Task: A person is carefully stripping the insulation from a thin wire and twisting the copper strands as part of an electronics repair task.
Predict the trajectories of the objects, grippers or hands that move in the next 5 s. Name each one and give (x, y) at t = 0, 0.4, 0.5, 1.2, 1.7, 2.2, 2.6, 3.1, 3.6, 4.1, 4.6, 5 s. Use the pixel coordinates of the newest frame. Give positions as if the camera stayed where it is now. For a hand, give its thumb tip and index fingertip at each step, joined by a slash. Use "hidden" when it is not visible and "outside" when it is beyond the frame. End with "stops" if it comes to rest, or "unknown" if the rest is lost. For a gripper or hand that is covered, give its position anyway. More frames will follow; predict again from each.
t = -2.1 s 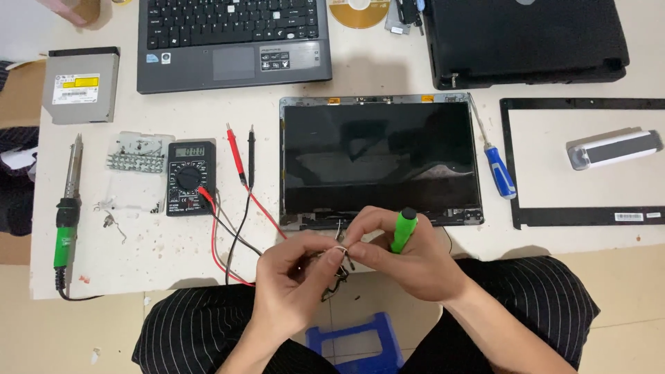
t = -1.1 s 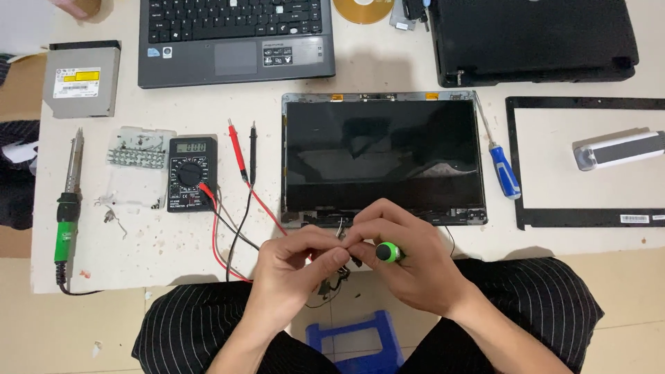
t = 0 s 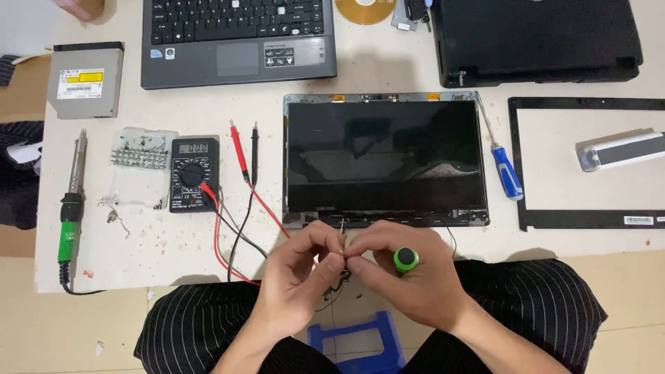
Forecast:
green-handled screwdriver: (404, 261) (402, 270) (402, 273) (406, 254) (405, 247) (404, 247) (404, 253) (405, 258) (399, 276) (389, 301) (389, 321) (394, 305)
black and white wire bundle with connectors: (342, 270) (345, 267) (345, 268) (350, 268) (354, 260) (349, 255) (351, 260) (353, 265) (349, 267) (341, 270) (336, 272) (343, 281)
left hand: (340, 254)/(341, 259) (347, 269)/(336, 268) (348, 272)/(335, 274) (343, 264)/(350, 263) (349, 261)/(351, 257) (345, 264)/(350, 250) (347, 267)/(352, 257) (355, 268)/(350, 266) (345, 260)/(345, 259) (337, 258)/(337, 261) (330, 267)/(332, 267) (340, 278)/(339, 278)
right hand: (352, 259)/(345, 256) (348, 265)/(342, 263) (349, 269)/(343, 264) (357, 263)/(357, 267) (363, 255)/(360, 263) (357, 250)/(349, 252) (355, 259)/(352, 264) (359, 264)/(358, 269) (353, 264)/(351, 264) (348, 270)/(348, 263) (341, 284)/(345, 270) (349, 279)/(352, 280)

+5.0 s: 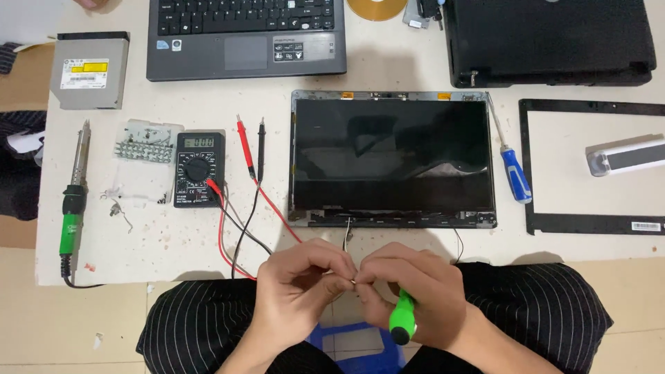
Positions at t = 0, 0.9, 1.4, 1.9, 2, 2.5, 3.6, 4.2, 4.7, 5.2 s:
green-handled screwdriver: (404, 306) (390, 335) (422, 286) (410, 285) (400, 284) (414, 274) (404, 274) (396, 290) (417, 282) (417, 283)
black and white wire bundle with connectors: (352, 280) (352, 275) (358, 284) (359, 274) (359, 269) (360, 279) (360, 279) (359, 275) (362, 285) (361, 277)
left hand: (350, 277)/(349, 278) (345, 271)/(348, 271) (349, 279)/(352, 277) (353, 273)/(354, 270) (351, 267)/(352, 264) (353, 273)/(354, 274) (353, 270)/(353, 274) (356, 269)/(354, 267) (351, 271)/(354, 278) (349, 268)/(352, 268)
right hand: (358, 279)/(362, 280) (360, 296)/(357, 281) (377, 269)/(371, 260) (363, 268)/(360, 265) (366, 262)/(362, 261) (364, 273)/(360, 271) (368, 273)/(367, 280) (369, 272)/(369, 279) (372, 283)/(373, 289) (374, 274)/(364, 273)

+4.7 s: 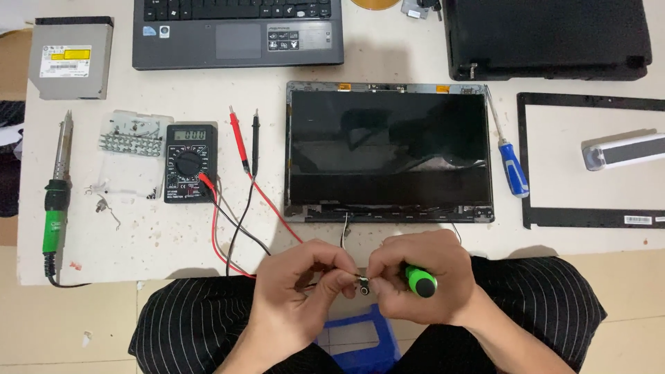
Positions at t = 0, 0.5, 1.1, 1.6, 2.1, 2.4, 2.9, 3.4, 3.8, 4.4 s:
green-handled screwdriver: (418, 278) (417, 279) (405, 281) (405, 265) (469, 229) (449, 219) (435, 222) (433, 269) (425, 230) (394, 250)
black and white wire bundle with connectors: (362, 282) (360, 274) (362, 270) (355, 267) (349, 254) (352, 242) (344, 245) (347, 236) (322, 261) (332, 267)
left hand: (351, 268)/(353, 274) (348, 264)/(351, 265) (351, 259)/(351, 266) (344, 252)/(351, 256) (341, 227)/(358, 227) (341, 232)/(352, 227) (333, 236)/(339, 228) (349, 243)/(342, 228) (350, 247)/(349, 227) (337, 244)/(341, 235)
right hand: (372, 280)/(373, 286) (374, 271)/(363, 270) (375, 265)/(372, 273) (366, 255)/(366, 263) (473, 206)/(434, 224) (424, 209)/(419, 218) (416, 219)/(413, 220) (402, 262)/(404, 248) (408, 242)/(397, 226) (377, 262)/(363, 242)

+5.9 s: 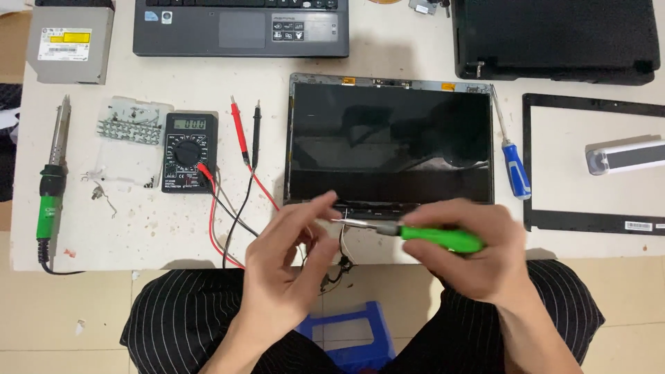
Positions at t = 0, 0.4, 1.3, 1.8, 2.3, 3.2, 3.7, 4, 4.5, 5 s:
green-handled screwdriver: (409, 232) (447, 221) (432, 266) (438, 266) (455, 278) (432, 274) (447, 268) (436, 275) (427, 294) (399, 292)
black and white wire bundle with connectors: (342, 259) (347, 229) (363, 266) (363, 267) (365, 270) (363, 270) (363, 273) (360, 270) (351, 263) (330, 255)
left hand: (327, 239)/(332, 199) (342, 236)/(350, 209) (360, 256)/(362, 228) (359, 257)/(361, 233) (359, 256)/(355, 249) (355, 252)/(358, 250) (353, 254)/(356, 260) (351, 253)/(354, 254) (345, 250)/(348, 246) (321, 241)/(324, 240)
right hand: (407, 245)/(412, 221) (459, 219)/(449, 212) (425, 281)/(423, 251) (442, 278)/(435, 250) (452, 281)/(454, 276) (442, 300)/(426, 265) (458, 279)/(443, 256) (439, 301)/(430, 269) (411, 313)/(413, 282) (381, 301)/(377, 265)

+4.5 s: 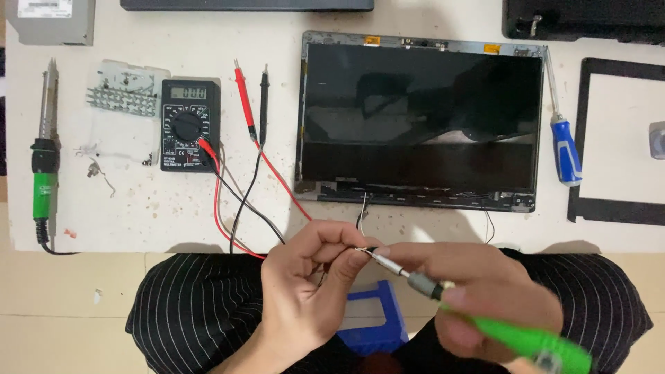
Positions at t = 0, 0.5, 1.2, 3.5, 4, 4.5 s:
green-handled screwdriver: (462, 308) (430, 307) (450, 296) outside (468, 370) outside
black and white wire bundle with connectors: (364, 249) (342, 241) (339, 242) (370, 232) (370, 232) (367, 244)
left hand: (363, 248)/(366, 243) (335, 239)/(338, 238) (341, 242)/(341, 239) unknown
right hand: (441, 327)/(447, 293) (406, 316)/(403, 273) (441, 291)/(450, 268) (539, 373)/(506, 336) (426, 365)/(454, 367) outside

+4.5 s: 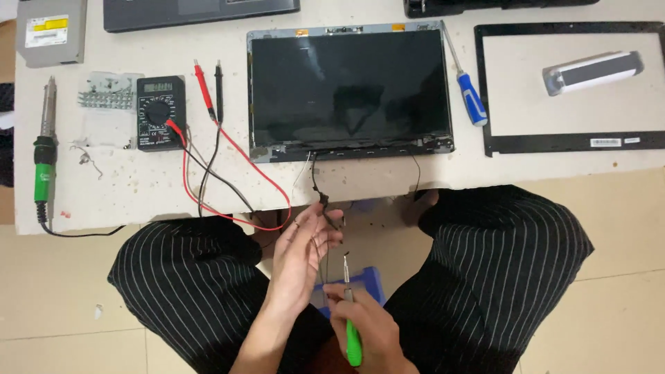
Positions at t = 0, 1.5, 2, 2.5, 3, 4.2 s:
green-handled screwdriver: (350, 317) (329, 251) (472, 340) (474, 373) (410, 331) (442, 323)
black and white wire bundle with connectors: (325, 208) (310, 233) (322, 207) stops
left hand: (312, 218)/(324, 204) (286, 244)/(306, 222) (309, 257)/(300, 232) (365, 319)/(374, 317) (374, 333)/(385, 302) (340, 259)/(356, 266)
right hand: (328, 312)/(333, 320) (309, 255)/(322, 249) (434, 334)/(459, 360) (444, 372)/outside (400, 308)/(396, 335) (410, 298)/(422, 334)

